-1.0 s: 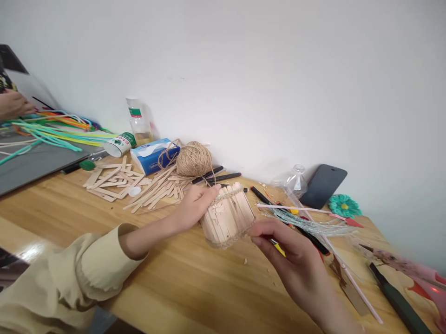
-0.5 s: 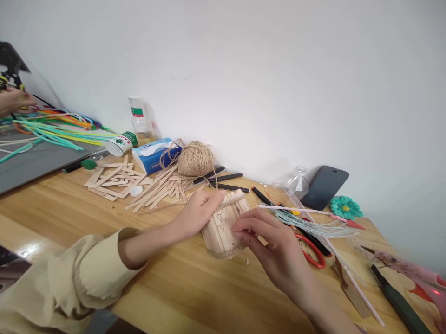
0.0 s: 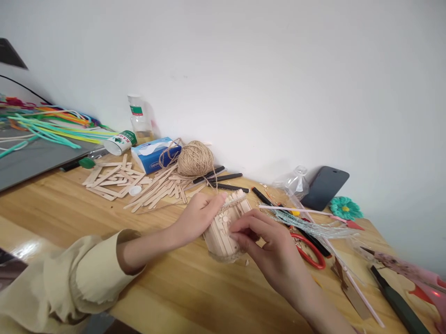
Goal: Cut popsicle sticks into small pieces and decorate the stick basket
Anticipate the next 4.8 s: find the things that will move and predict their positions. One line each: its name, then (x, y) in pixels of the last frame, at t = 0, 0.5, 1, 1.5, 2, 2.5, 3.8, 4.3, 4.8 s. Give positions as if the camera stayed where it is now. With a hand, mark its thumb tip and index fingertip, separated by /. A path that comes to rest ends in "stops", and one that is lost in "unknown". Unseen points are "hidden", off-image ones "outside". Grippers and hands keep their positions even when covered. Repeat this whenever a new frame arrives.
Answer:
popsicle stick basket with twine trim: (226, 225) (227, 226) (230, 227) (242, 215) (242, 213) (243, 213) (221, 195) stops
left hand: (227, 193)/(211, 214) (227, 193)/(210, 216) (236, 210)/(221, 223) (239, 232)/(242, 219) (239, 232)/(243, 217) (236, 229)/(238, 221) (223, 198)/(218, 189) unknown
right hand: (236, 232)/(230, 237) (234, 234)/(233, 242) (241, 230)/(238, 239) (252, 232)/(250, 238) (251, 236)/(246, 235) (250, 237)/(248, 236) (265, 240)/(260, 244) (260, 247)/(255, 253) (253, 257)/(250, 264)

